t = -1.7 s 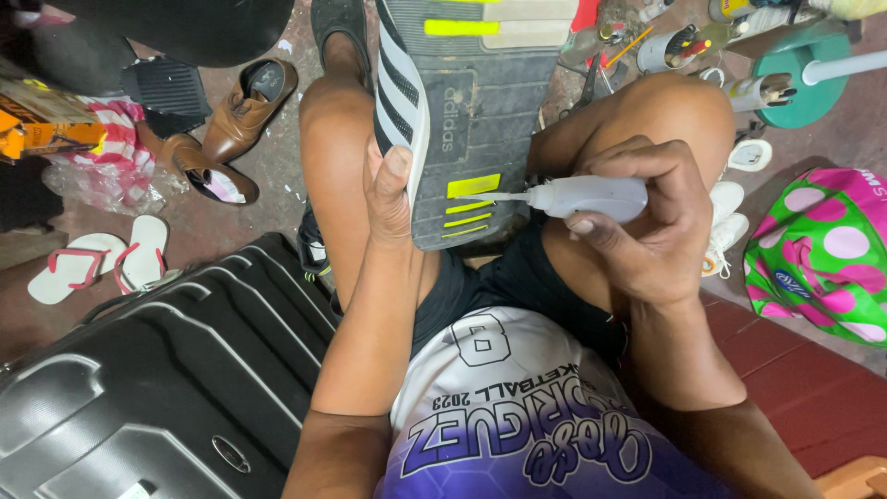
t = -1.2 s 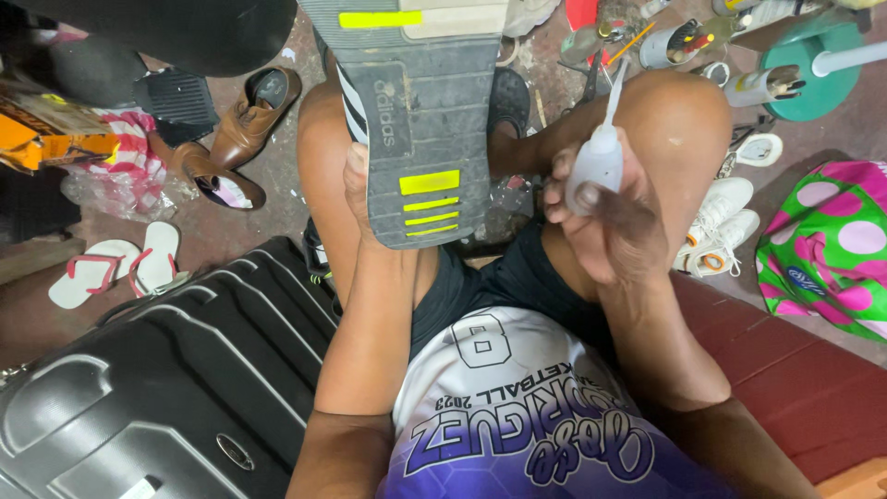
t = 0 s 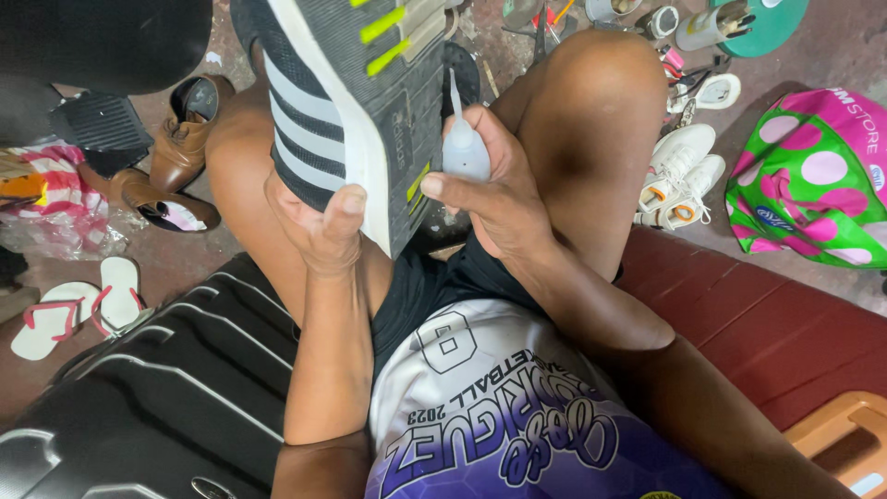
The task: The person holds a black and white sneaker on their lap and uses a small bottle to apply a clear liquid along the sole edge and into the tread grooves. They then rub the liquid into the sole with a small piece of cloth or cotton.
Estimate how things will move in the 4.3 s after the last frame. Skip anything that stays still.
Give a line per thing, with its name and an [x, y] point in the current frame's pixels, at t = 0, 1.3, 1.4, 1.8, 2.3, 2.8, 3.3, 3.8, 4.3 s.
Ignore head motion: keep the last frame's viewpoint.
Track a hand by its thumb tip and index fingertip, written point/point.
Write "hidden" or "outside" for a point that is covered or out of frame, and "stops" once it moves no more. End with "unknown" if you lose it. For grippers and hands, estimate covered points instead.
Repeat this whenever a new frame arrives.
black and white sneaker: [363, 104] [376, 99] [375, 97] [361, 103] [326, 108] [332, 113] [343, 114] [342, 116] [331, 114]
small translucent squeeze bottle: [464, 148] [464, 191] [463, 190] [464, 192] [495, 216] [485, 215] [474, 221] [471, 221] [489, 213]
left hand: [351, 195]/[340, 145] [330, 153]/[331, 100] [313, 158]/[310, 95] [303, 161]/[297, 94] [281, 158]/[304, 98] stops
right hand: [427, 183]/[448, 140] [430, 222]/[425, 183] [433, 222]/[425, 183] [427, 224]/[423, 173] [488, 240]/[500, 200] [475, 239]/[502, 189] [457, 244]/[483, 192] [452, 240]/[477, 192] [477, 236]/[503, 184]

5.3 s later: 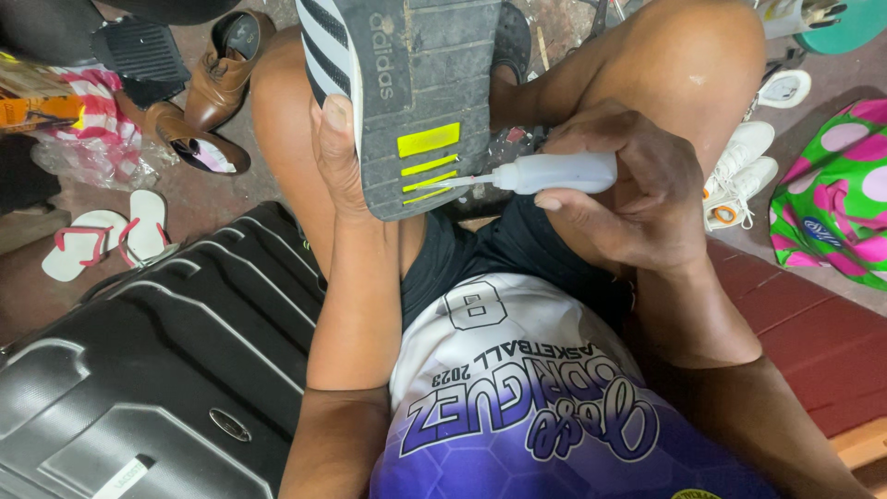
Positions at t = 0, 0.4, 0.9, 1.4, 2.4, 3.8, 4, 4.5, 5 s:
black and white sneaker: [407, 55] [398, 52] [402, 43] [421, 52] [428, 53] [405, 53] stops
small translucent squeeze bottle: [554, 173] [602, 156] [552, 150] [532, 140] [531, 149] [538, 201] [532, 201] [531, 197] [540, 197]
left hand: [338, 98]/[359, 32] [344, 106]/[357, 36] [350, 119]/[344, 33] [377, 125]/[365, 38] [385, 118]/[382, 49] [321, 102]/[367, 60] [324, 102]/[369, 61] [326, 104]/[371, 69] [329, 105]/[373, 73]
right hand: [539, 198]/[573, 151] [588, 172]/[623, 124] [499, 168]/[526, 144] [477, 166]/[514, 139] [468, 174]/[506, 137] [518, 218]/[543, 169] [513, 219]/[534, 170] [515, 213]/[532, 171] [523, 211]/[538, 166]

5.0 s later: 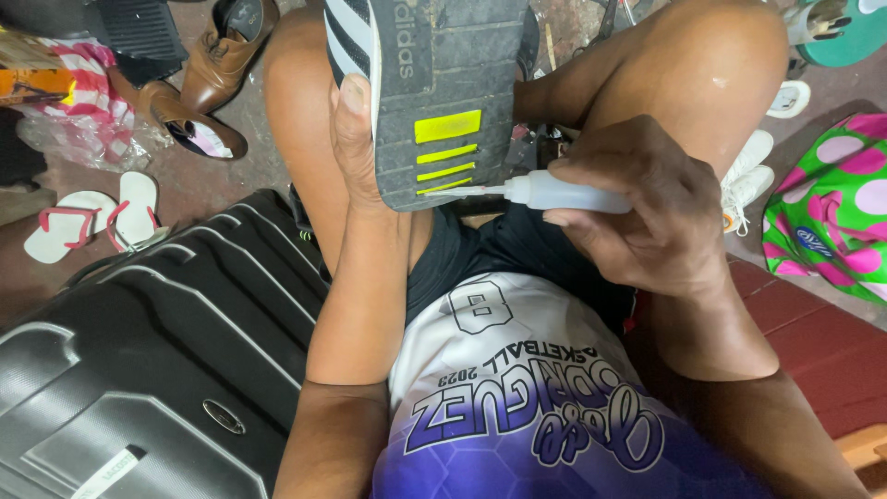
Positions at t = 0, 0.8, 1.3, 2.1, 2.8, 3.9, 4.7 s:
black and white sneaker: [435, 42] [428, 48] [411, 41] [457, 48] [445, 30] [476, 33] [482, 51]
small translucent squeeze bottle: [565, 193] [566, 188] [629, 146] [549, 140] [549, 138] [633, 147] [599, 134]
left hand: [353, 88]/[397, 58] [349, 85]/[394, 52] [337, 101]/[372, 54] [423, 117]/[390, 20] [400, 104]/[383, 25] [403, 93]/[468, 63] [416, 122]/[458, 101]
right hand: [545, 207]/[566, 160] [546, 203]/[567, 158] [628, 166]/[645, 121] [519, 172]/[517, 118] [498, 170]/[519, 107] [615, 161]/[632, 126] [587, 144]/[606, 95]

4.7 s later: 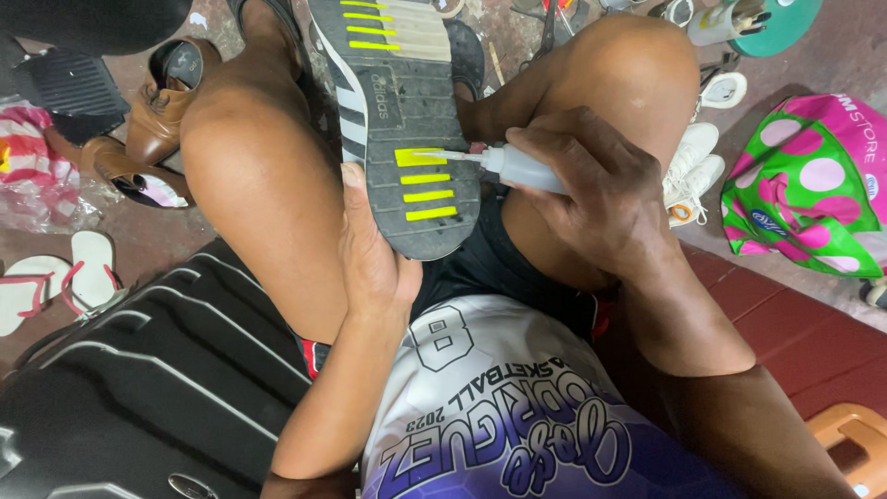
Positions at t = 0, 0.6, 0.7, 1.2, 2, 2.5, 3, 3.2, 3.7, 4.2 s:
black and white sneaker: [399, 94] [404, 98] [405, 97] [390, 94] [435, 132] [433, 132] [433, 131] [433, 138] [432, 145] [471, 192]
small translucent squeeze bottle: [524, 168] [517, 168] [518, 165] [552, 163] [526, 146] [506, 151] [513, 143] [520, 146] [601, 85] [583, 110]
left hand: [340, 176]/[386, 144] [352, 180]/[392, 150] [351, 180]/[391, 148] [332, 182]/[374, 149] [379, 208]/[415, 186] [380, 202]/[415, 181] [387, 204]/[418, 187] [378, 204]/[416, 187] [378, 235]/[415, 202] [408, 253]/[437, 217]
right hand: [516, 176]/[522, 131] [514, 180]/[514, 134] [519, 182]/[516, 133] [533, 175]/[551, 128] [469, 186]/[498, 142] [458, 182]/[492, 149] [470, 184]/[491, 157] [466, 179]/[492, 155] [556, 93]/[560, 81] [542, 128]/[532, 83]

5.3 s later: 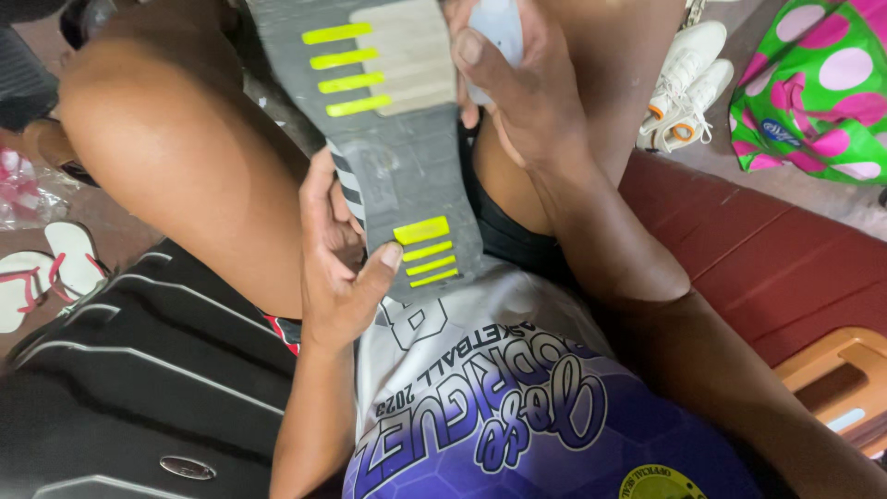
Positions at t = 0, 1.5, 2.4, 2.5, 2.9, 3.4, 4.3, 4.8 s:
black and white sneaker: [392, 139] [324, 129] [344, 131] [343, 132] [328, 128] [362, 139] [359, 154] [346, 151]
small translucent squeeze bottle: [495, 35] [490, 110] [471, 136] [471, 136] [494, 118] [480, 62] [463, 79] [453, 84]
left hand: [399, 241]/[333, 141] [360, 217]/[267, 135] [374, 224]/[282, 137] [374, 225]/[281, 137] [366, 222]/[278, 137] [381, 231]/[316, 137] [381, 208]/[371, 182] [386, 205]/[377, 175]
right hand: [469, 46]/[458, 43] [471, 148]/[502, 75] [448, 165]/[470, 97] [445, 165]/[471, 97] [469, 148]/[505, 83] [523, 61]/[491, 38] [489, 82]/[469, 51] [481, 87]/[460, 79]

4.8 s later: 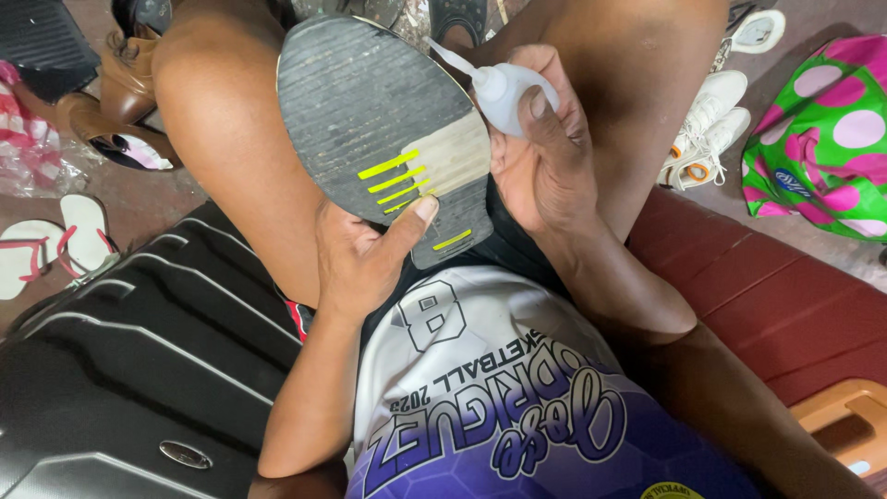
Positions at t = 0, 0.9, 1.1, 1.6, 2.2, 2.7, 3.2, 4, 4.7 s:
black and white sneaker: [395, 150] [400, 156] [399, 158] [387, 153] [391, 156] [380, 163] [378, 162] [395, 169] [398, 168]
small translucent squeeze bottle: [511, 96] [540, 143] [527, 151] [539, 142] [518, 123] [501, 132] [500, 129] [543, 140] [520, 148]
left hand: [427, 206]/[421, 177] [437, 223]/[411, 174] [438, 221]/[409, 171] [430, 218]/[406, 177] [414, 202]/[387, 165] [411, 195]/[392, 169] [405, 196]/[400, 170] [429, 234]/[382, 160] [433, 231]/[385, 152]
right hand: [542, 102]/[517, 92] [521, 177]/[565, 103] [503, 182]/[550, 112] [516, 174]/[566, 103] [529, 137]/[523, 97] [512, 143]/[508, 104] [509, 138]/[505, 101] [525, 165]/[559, 106] [498, 177]/[542, 107]

